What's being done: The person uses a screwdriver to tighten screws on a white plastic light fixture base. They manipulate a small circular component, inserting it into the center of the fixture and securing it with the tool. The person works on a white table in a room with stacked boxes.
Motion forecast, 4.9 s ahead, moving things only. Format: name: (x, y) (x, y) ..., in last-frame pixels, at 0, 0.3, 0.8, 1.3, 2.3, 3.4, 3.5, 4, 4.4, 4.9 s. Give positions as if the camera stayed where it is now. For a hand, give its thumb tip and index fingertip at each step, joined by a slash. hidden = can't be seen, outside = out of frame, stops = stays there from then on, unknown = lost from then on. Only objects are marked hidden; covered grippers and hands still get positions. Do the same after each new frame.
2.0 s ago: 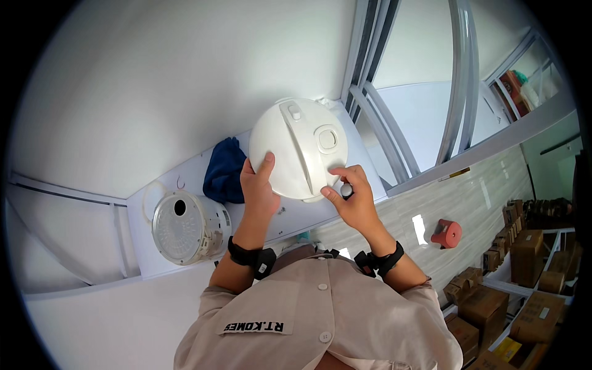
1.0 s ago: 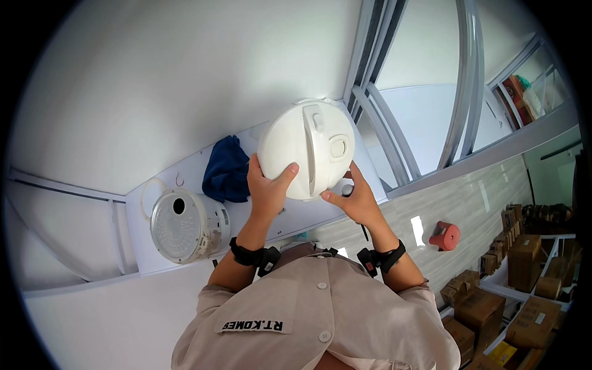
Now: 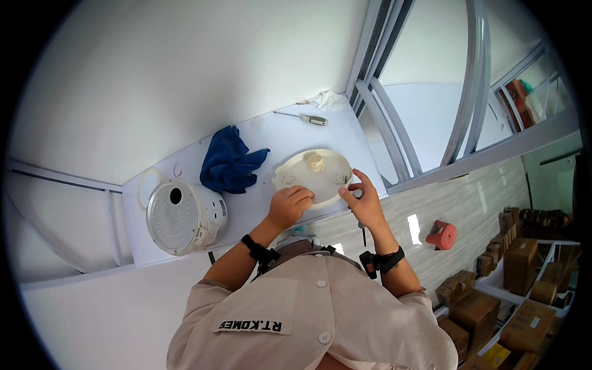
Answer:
large gray-handled screwdriver: (360, 213) (358, 211) (365, 212) (374, 209) (352, 218) (324, 209) (323, 209) (317, 203) (318, 186) (317, 150)
left hand: (307, 201)/(306, 204) (312, 206)/(313, 203) (282, 201)/(275, 192) (279, 208)/(274, 202) (273, 203)/(273, 201) (282, 210)/(282, 206) (282, 211)/(282, 205) (283, 208)/(282, 203) (293, 193)/(292, 185) (310, 198)/(300, 171)
right hand: (340, 190)/(353, 171) (344, 189)/(355, 171) (351, 186)/(363, 171) (358, 193)/(365, 176) (350, 214)/(355, 184) (352, 206)/(362, 186) (352, 206)/(363, 185) (323, 205)/(342, 171) (321, 189)/(337, 161) (313, 150)/(321, 124)

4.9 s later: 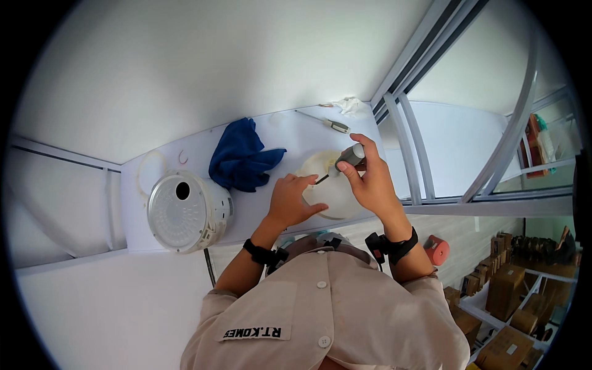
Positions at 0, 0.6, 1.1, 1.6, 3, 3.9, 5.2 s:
large gray-handled screwdriver: (342, 164) (331, 161) (329, 173) (330, 197) (352, 233) (343, 231) (343, 231)
left hand: (323, 207)/(316, 177) (320, 224)/(313, 179) (319, 224)/(316, 185) (312, 202)/(306, 176) (317, 199)/(310, 179) (307, 202)/(300, 178) (308, 202)/(299, 178)
right hand: (339, 163)/(351, 136) (327, 160)/(336, 134) (322, 177)/(333, 152) (323, 204)/(334, 185) (353, 245)/(380, 229) (351, 245)/(369, 232) (353, 242)/(373, 228)

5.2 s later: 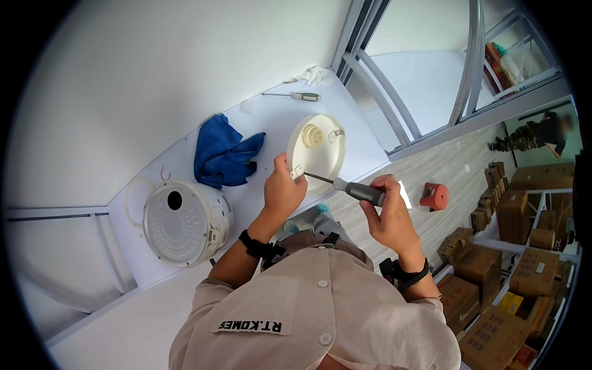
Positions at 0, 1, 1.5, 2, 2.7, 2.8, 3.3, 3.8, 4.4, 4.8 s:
large gray-handled screwdriver: (347, 187) (342, 186) (338, 182) (337, 178) (325, 162) (324, 161) (328, 159) (329, 153) (342, 147) (338, 144)
left hand: (301, 176)/(285, 155) (300, 173)/(284, 153) (299, 172)/(282, 153) (302, 170)/(284, 152) (276, 192)/(270, 178) (278, 194)/(275, 185) (287, 192)/(286, 191) (282, 176)/(280, 173) (293, 166)/(289, 161) (288, 167)/(286, 161)
right hand: (360, 196)/(375, 175) (354, 198)/(363, 178) (346, 193)/(359, 179) (344, 189)/(356, 177) (331, 169)/(341, 155) (331, 169)/(339, 154) (337, 166)/(344, 150) (342, 158)/(346, 142) (362, 146)/(362, 133) (358, 140)/(358, 127)

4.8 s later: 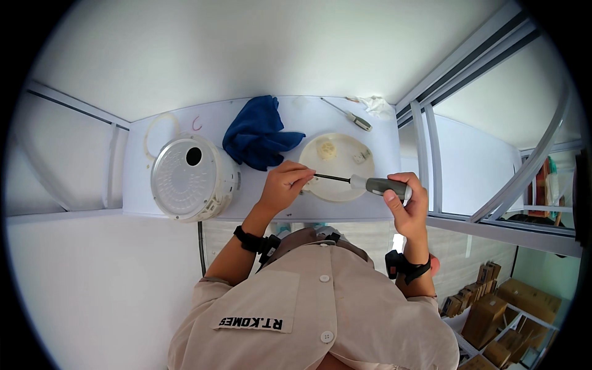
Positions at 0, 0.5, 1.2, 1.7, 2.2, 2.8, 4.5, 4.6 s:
large gray-handled screwdriver: (365, 184) (360, 182) (349, 171) (338, 164) (324, 171) (344, 181) (353, 215) (353, 215)
left hand: (311, 178)/(312, 172) (307, 179)/(309, 173) (316, 180)/(318, 165) (319, 206)/(320, 165) (319, 204)/(318, 169) (320, 207)/(330, 170) (317, 177)/(310, 169) (318, 177)/(310, 169)
right hand: (384, 191)/(390, 178) (377, 188)/(382, 176) (357, 172)/(368, 161) (338, 164)/(351, 153) (315, 176)/(330, 162) (335, 182)/(360, 177) (351, 225)/(375, 206) (353, 226)/(376, 207)

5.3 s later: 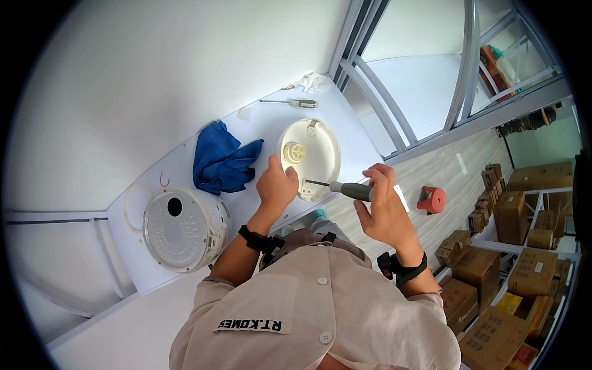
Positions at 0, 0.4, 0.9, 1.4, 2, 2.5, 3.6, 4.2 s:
round white plastic lid: (310, 159) (311, 159) (311, 157) (309, 154) (308, 154) (308, 154) (300, 152) (300, 152)
large gray-handled screwdriver: (343, 189) (343, 187) (344, 185) (343, 179) (339, 179) (335, 168) (336, 152) (330, 163)
left hand: (291, 169)/(279, 160) (293, 169)/(280, 159) (292, 168)/(279, 157) (291, 166)/(277, 156) (289, 162)/(275, 155) (284, 163)/(272, 157) (276, 188)/(273, 188) (266, 174)/(266, 170)
right hand: (351, 194)/(365, 171) (350, 191)/(366, 169) (354, 191)/(366, 169) (358, 188)/(361, 171) (349, 189)/(351, 174) (343, 176)/(347, 160) (348, 156)/(353, 141) (354, 165)/(360, 145)

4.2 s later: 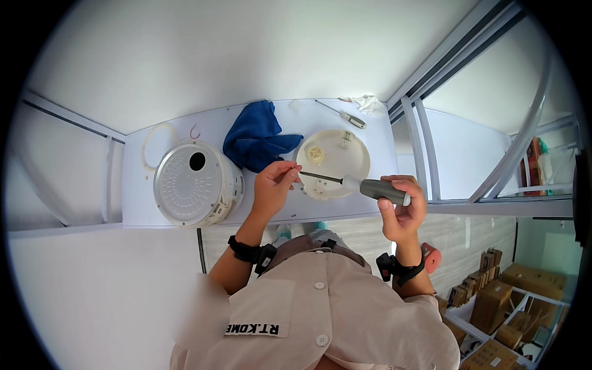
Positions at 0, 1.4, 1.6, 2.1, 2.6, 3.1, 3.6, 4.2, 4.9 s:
large gray-handled screwdriver: (359, 186) (368, 198) (375, 200) (392, 194) (411, 189) (393, 180) (381, 189) (369, 188) (368, 186)
left hand: (294, 170)/(295, 165) (306, 184)/(309, 178) (314, 194)/(318, 185) (337, 199)/(338, 173) (336, 203)/(346, 196) (330, 210)/(334, 198) (325, 198)/(330, 191) (334, 203)/(331, 183) (332, 203)/(333, 187)
right hand: (379, 197)/(393, 182) (394, 212)/(404, 196) (402, 208)/(409, 195) (412, 204)/(421, 193) (426, 200)/(436, 193) (410, 190)/(419, 180) (392, 197)/(401, 186) (378, 194)/(385, 183) (379, 196)/(382, 177)

